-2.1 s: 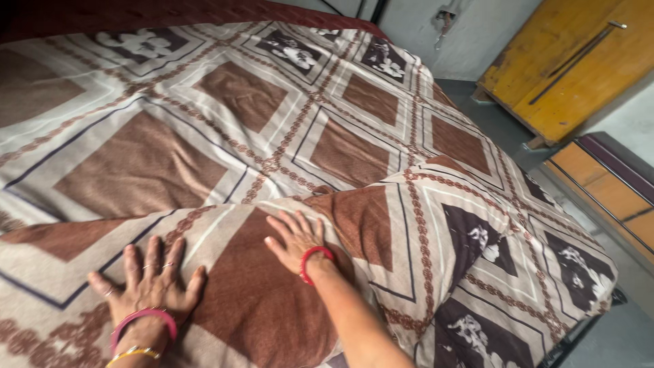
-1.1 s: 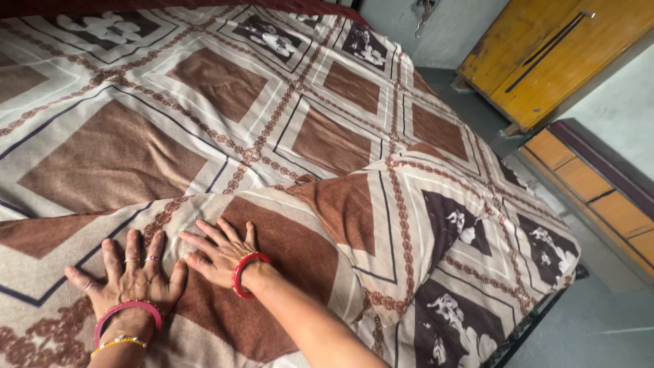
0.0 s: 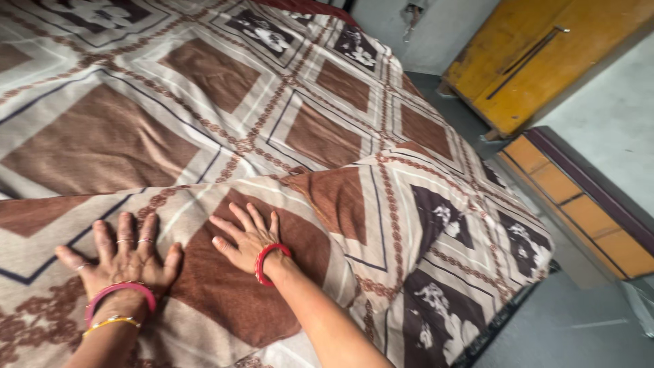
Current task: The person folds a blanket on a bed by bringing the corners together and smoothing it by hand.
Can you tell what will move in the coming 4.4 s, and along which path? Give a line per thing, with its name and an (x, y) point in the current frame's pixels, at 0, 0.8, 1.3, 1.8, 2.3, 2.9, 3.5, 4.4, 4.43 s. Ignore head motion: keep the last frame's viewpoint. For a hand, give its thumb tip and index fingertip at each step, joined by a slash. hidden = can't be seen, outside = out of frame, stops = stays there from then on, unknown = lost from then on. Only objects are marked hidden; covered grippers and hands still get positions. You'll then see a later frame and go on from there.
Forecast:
left hand: (177, 246)/(150, 214) (154, 251)/(139, 217) (131, 245)/(101, 208) (114, 238)/(82, 196) (130, 282)/(114, 240) (136, 286)/(89, 240) (203, 273)/(186, 234) (223, 238)/(216, 209) (224, 236)/(216, 207)
right hand: (215, 240)/(215, 216) (157, 250)/(153, 225) (193, 220)/(207, 197) (222, 209)/(231, 188) (133, 267)/(134, 231) (193, 238)/(210, 209) (215, 239)/(220, 212) (222, 221)/(222, 209) (223, 221)/(221, 208)

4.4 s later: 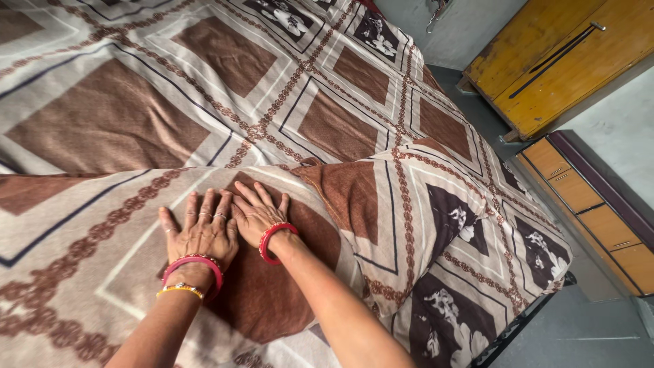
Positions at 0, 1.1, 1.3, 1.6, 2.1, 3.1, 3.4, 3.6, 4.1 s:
left hand: (232, 220)/(225, 191) (266, 203)/(260, 174) (273, 202)/(258, 177) (273, 203)/(255, 178) (272, 201)/(256, 175) (271, 202)/(254, 177) (294, 197)/(281, 165) (331, 196)/(321, 167) (329, 202)/(313, 175)
right hand: (231, 205)/(230, 192) (266, 202)/(260, 188) (275, 202)/(265, 187) (274, 197)/(264, 185) (298, 193)/(288, 172) (306, 186)/(307, 172) (320, 181)/(314, 167) (324, 187)/(319, 177) (325, 191)/(319, 177)

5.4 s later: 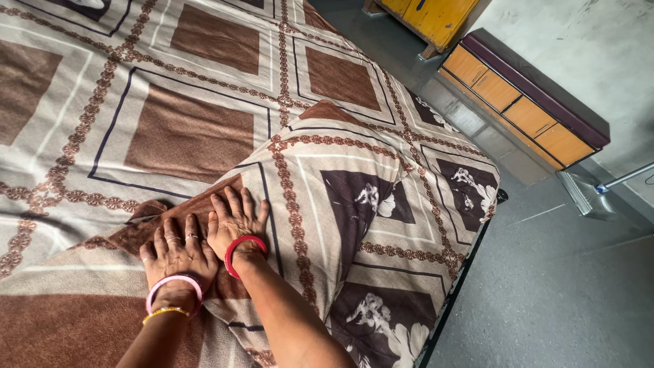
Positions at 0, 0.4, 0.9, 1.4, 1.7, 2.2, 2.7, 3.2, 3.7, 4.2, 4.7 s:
left hand: (206, 243)/(186, 216) (209, 231)/(180, 204) (191, 214)/(169, 217) (191, 205)/(179, 227) (180, 217)/(169, 216) (164, 224)/(167, 213) (163, 219)/(141, 196) (174, 215)/(152, 207) (160, 211)/(141, 221) (183, 220)/(160, 185) (191, 228)/(193, 202)
right hand: (213, 215)/(216, 194) (218, 217)/(219, 196) (217, 218)/(217, 199) (202, 226)/(213, 201) (197, 232)/(208, 199) (169, 248)/(172, 197) (182, 199)/(193, 192) (167, 208)/(171, 189) (168, 256)/(169, 221) (164, 250)/(170, 217) (197, 228)/(211, 200)

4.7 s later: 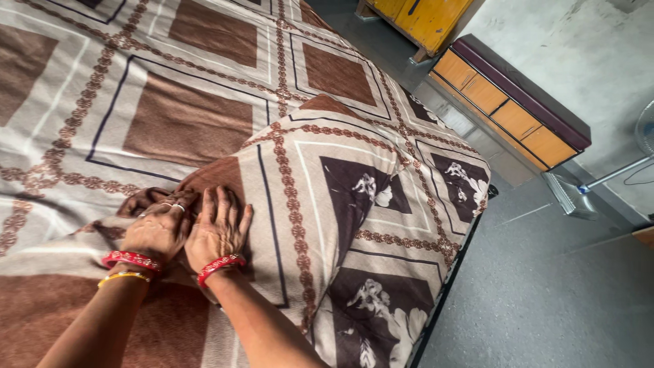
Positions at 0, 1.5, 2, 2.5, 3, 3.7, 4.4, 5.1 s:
brown and beige patterned blanket: (209, 215) (220, 200) stops
left hand: (190, 218)/(191, 192) (246, 209)/(236, 181) (272, 193)/(260, 166) (276, 191)/(271, 167) (277, 193)/(272, 170) (299, 164)/(283, 141) (306, 167)/(280, 146) (307, 167)/(287, 146)
right hand: (196, 217)/(210, 189) (273, 200)/(281, 166) (283, 200)/(278, 169) (278, 192)/(280, 157) (283, 192)/(285, 147) (291, 153)/(278, 137) (289, 153)/(283, 125) (299, 146)/(307, 118)

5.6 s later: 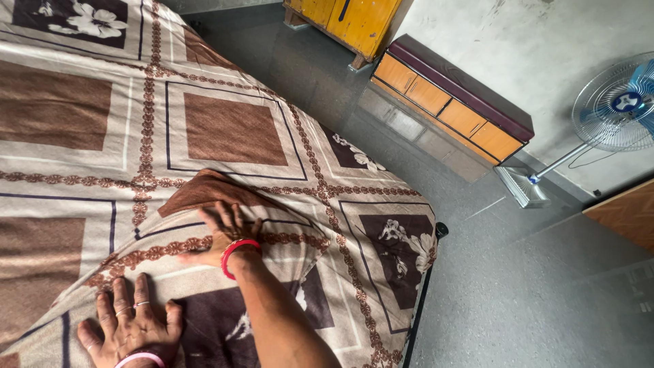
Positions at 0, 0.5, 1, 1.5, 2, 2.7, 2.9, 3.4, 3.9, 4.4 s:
brown and beige patterned blanket: (133, 274) (133, 274) (133, 274) (133, 274) (133, 274) (133, 274) (133, 274) (178, 239) (171, 236) (199, 232)
left hand: (175, 304)/(139, 276) (175, 302)/(139, 275) (193, 294)/(179, 256) (203, 297)/(189, 255) (213, 272)/(185, 239) (225, 246)/(199, 221) (227, 244)/(201, 219) (224, 246)/(202, 218) (215, 243)/(192, 215) (214, 242)/(193, 219)
right hand: (178, 266)/(203, 210) (193, 257)/(227, 205) (192, 254)/(230, 207) (192, 255)/(230, 205) (196, 241)/(230, 200) (209, 217)/(238, 191) (211, 214)/(241, 191) (227, 206)/(257, 198) (246, 205)/(276, 205) (249, 201)/(272, 201)

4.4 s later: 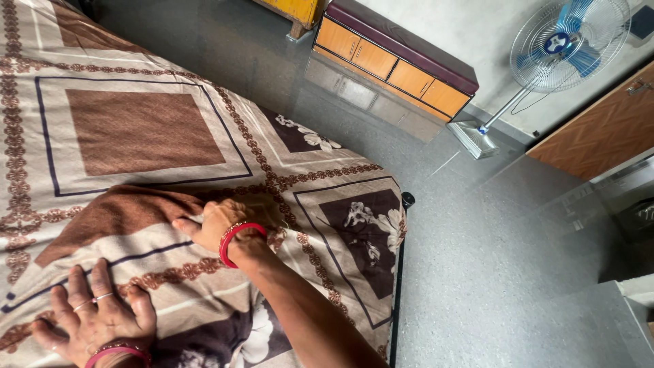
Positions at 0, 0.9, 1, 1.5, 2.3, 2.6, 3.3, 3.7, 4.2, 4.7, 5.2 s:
brown and beige patterned blanket: (112, 281) (125, 285) (127, 284) (128, 286) (150, 271) (154, 278) (155, 275) (157, 277) (154, 276) (153, 276) (159, 279)
left hand: (136, 290)/(100, 265) (138, 290)/(99, 272) (137, 292)/(98, 273) (139, 292)/(99, 274) (140, 286)/(98, 258) (143, 287)/(101, 268) (169, 288)/(108, 277) (167, 288)/(104, 279) (167, 288)/(104, 281) (168, 294)/(106, 281) (165, 296)/(102, 281)
right hand: (177, 225)/(211, 216) (231, 240)/(235, 231) (238, 242)/(238, 232) (263, 240)/(266, 243) (271, 239)/(280, 234) (269, 245)/(269, 238) (274, 244)/(272, 247) (281, 252)/(275, 255) (275, 273)/(271, 284) (289, 245)/(277, 247) (291, 254)/(303, 238)

